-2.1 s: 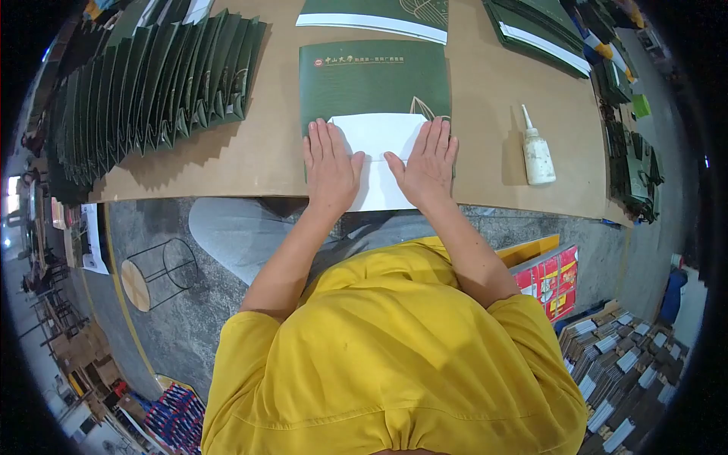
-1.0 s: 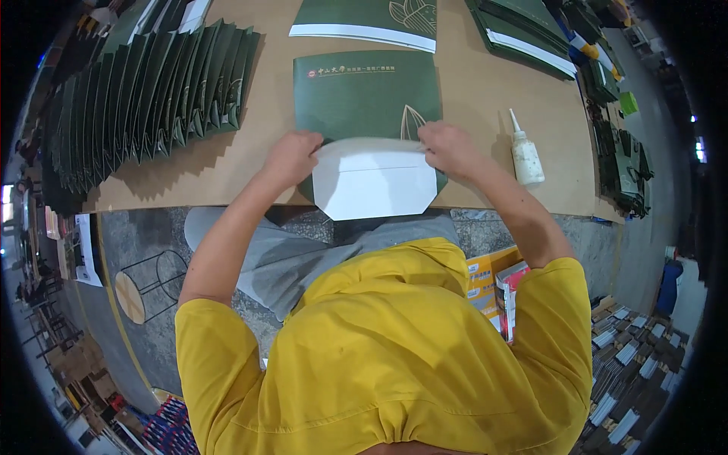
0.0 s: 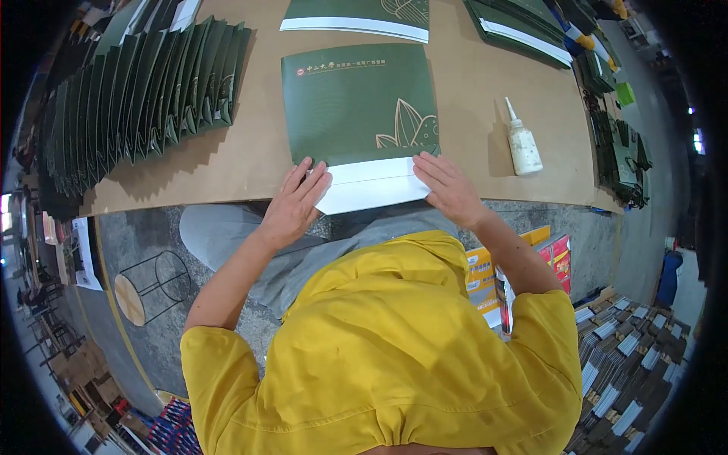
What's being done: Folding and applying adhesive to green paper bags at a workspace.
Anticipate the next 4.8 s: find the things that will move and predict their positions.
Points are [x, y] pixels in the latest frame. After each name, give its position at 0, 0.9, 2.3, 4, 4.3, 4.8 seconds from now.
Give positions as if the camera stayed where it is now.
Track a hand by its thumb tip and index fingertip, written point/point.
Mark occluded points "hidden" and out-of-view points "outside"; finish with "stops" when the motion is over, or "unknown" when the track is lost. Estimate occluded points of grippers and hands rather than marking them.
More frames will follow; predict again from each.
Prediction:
green paper bag with gold print: [361, 121] [356, 115] [365, 99] [372, 102] [363, 100] [364, 104]
white glue squeeze bottle: [523, 148] [523, 148] [344, 152] [412, 167] [349, 173] [367, 184]
left hand: [315, 206]/[327, 175] [346, 173]/[336, 135] [316, 146]/[314, 140] [314, 181]/[315, 156] stops
right hand: [429, 192]/[417, 168] [379, 158]/[390, 114] [367, 163]/[354, 132] [429, 166]/[446, 125] [363, 178]/[361, 138] [379, 186]/[378, 151]

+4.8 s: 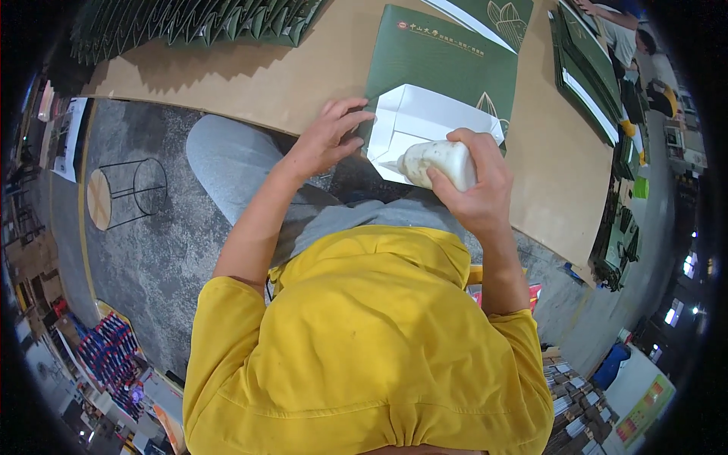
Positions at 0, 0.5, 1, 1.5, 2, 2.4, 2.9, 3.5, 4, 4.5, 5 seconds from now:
white glue squeeze bottle: [438, 165] [460, 184] [494, 198] [515, 209] [529, 201] [516, 206] [485, 193] [541, 211] [541, 194] [535, 186] [543, 191]
right hand: [437, 172]/[454, 139] [457, 190]/[478, 161] [490, 201]/[512, 177] [515, 209]/[534, 192] [529, 203]/[552, 186] [515, 208]/[537, 189] [484, 199]/[508, 173] [554, 218]/[539, 196] [545, 208]/[544, 201] [532, 194]/[546, 201] [492, 153]/[495, 132]

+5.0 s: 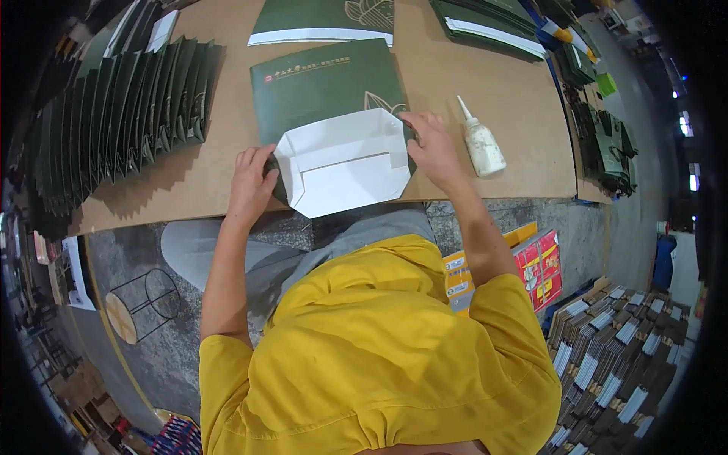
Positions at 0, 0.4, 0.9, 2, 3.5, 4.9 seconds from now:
green paper bag with gold print: [334, 121] [334, 125] [334, 118] [229, 81] [217, 88] [217, 88]
green paper bag with gold print: [324, 16] [324, 16] [324, 16] [324, 16] [342, 139] [335, 155]
left hand: [273, 171]/[273, 146] [284, 210]/[288, 176] [305, 177]/[291, 174] [191, 103]/[185, 91] [281, 80]/[275, 81] [308, 146]/[279, 118]
right hand: [416, 139]/[408, 119] [420, 179]/[406, 150] [394, 160]/[406, 148] [235, 122]/[258, 96] [366, 189]/[373, 147] [365, 156]/[392, 113]

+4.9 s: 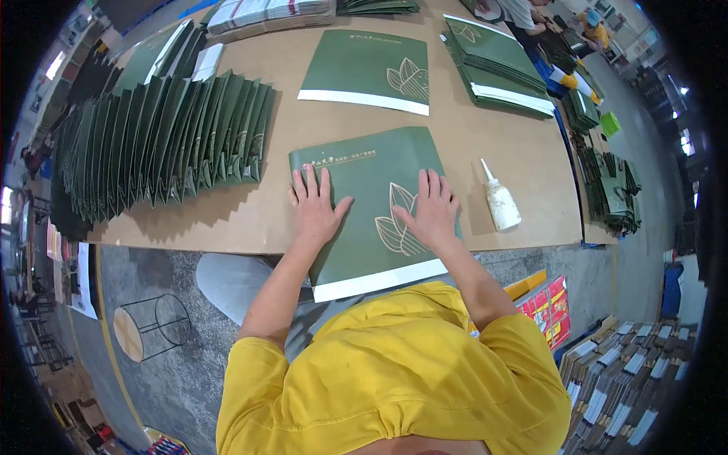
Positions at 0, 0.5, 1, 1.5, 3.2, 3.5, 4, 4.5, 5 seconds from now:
green paper bag with gold print: [371, 209] [371, 210] [365, 204] [379, 197] [374, 190] [375, 194] [374, 185] stops
left hand: [346, 200]/[322, 170] [293, 164]/[289, 161] [290, 163]/[288, 162] [310, 146]/[309, 157] [320, 223]/[321, 199] [306, 240]/[317, 221] [304, 241]/[316, 226] [308, 246]/[316, 227] [305, 238]/[312, 225]
right hand: [398, 212]/[424, 174] [421, 161]/[441, 160] [437, 150]/[430, 152] [429, 134]/[434, 145] [435, 196]/[435, 182] [441, 223]/[435, 206] [450, 228]/[437, 214] [449, 232]/[437, 223] [448, 228]/[437, 221]

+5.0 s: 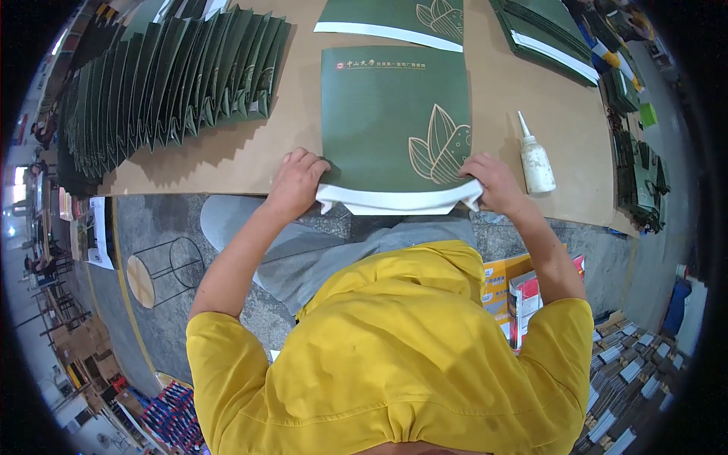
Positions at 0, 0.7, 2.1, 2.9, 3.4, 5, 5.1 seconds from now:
green paper bag with gold print: [396, 125] [394, 110] [393, 113] [392, 117] stops
left hand: [316, 178]/[324, 164] [314, 168]/[317, 157] [325, 158]/[324, 156] [325, 160]/[322, 148] [452, 166]/[451, 160] [380, 155]/[374, 147] [378, 151]/[371, 144]
right hand: [474, 179]/[463, 170] [489, 148]/[478, 141] [359, 191]/[346, 180] [472, 163]/[462, 162] [481, 151]/[468, 155] [404, 148]/[433, 118] [403, 148]/[432, 118]

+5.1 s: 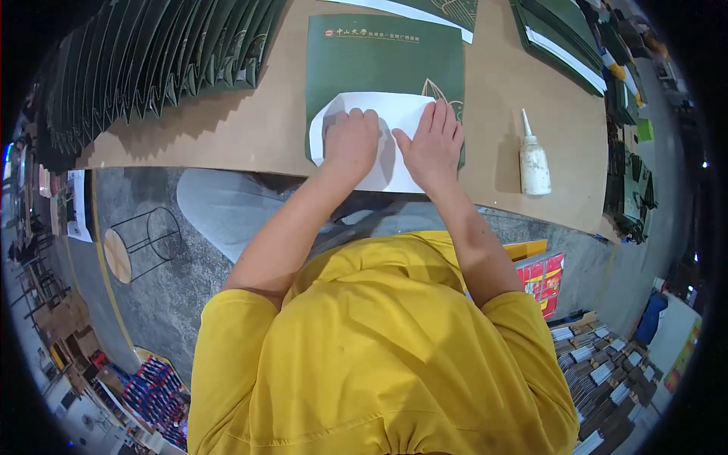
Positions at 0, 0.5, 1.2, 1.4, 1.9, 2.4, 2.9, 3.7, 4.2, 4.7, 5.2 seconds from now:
white glue squeeze bottle: [533, 166] [533, 166] [533, 166] [533, 166] [533, 166] [533, 166] [533, 166] [533, 166] [535, 162] [468, 140] [383, 133]
green paper bag with gold print: [386, 97] [387, 96] [386, 96] [385, 95] [386, 96] [387, 107] [390, 99] [388, 95] [393, 99] [404, 89] [403, 82]
left hand: [372, 131]/[364, 123] [383, 138]/[375, 127] [345, 127]/[327, 97] [323, 125]/[327, 101] [326, 126]/[326, 113] [319, 195]/[331, 159] [329, 173]/[334, 152] [368, 145]/[371, 108] [320, 138]/[319, 126] [336, 118]/[333, 113] [341, 118]/[337, 114]

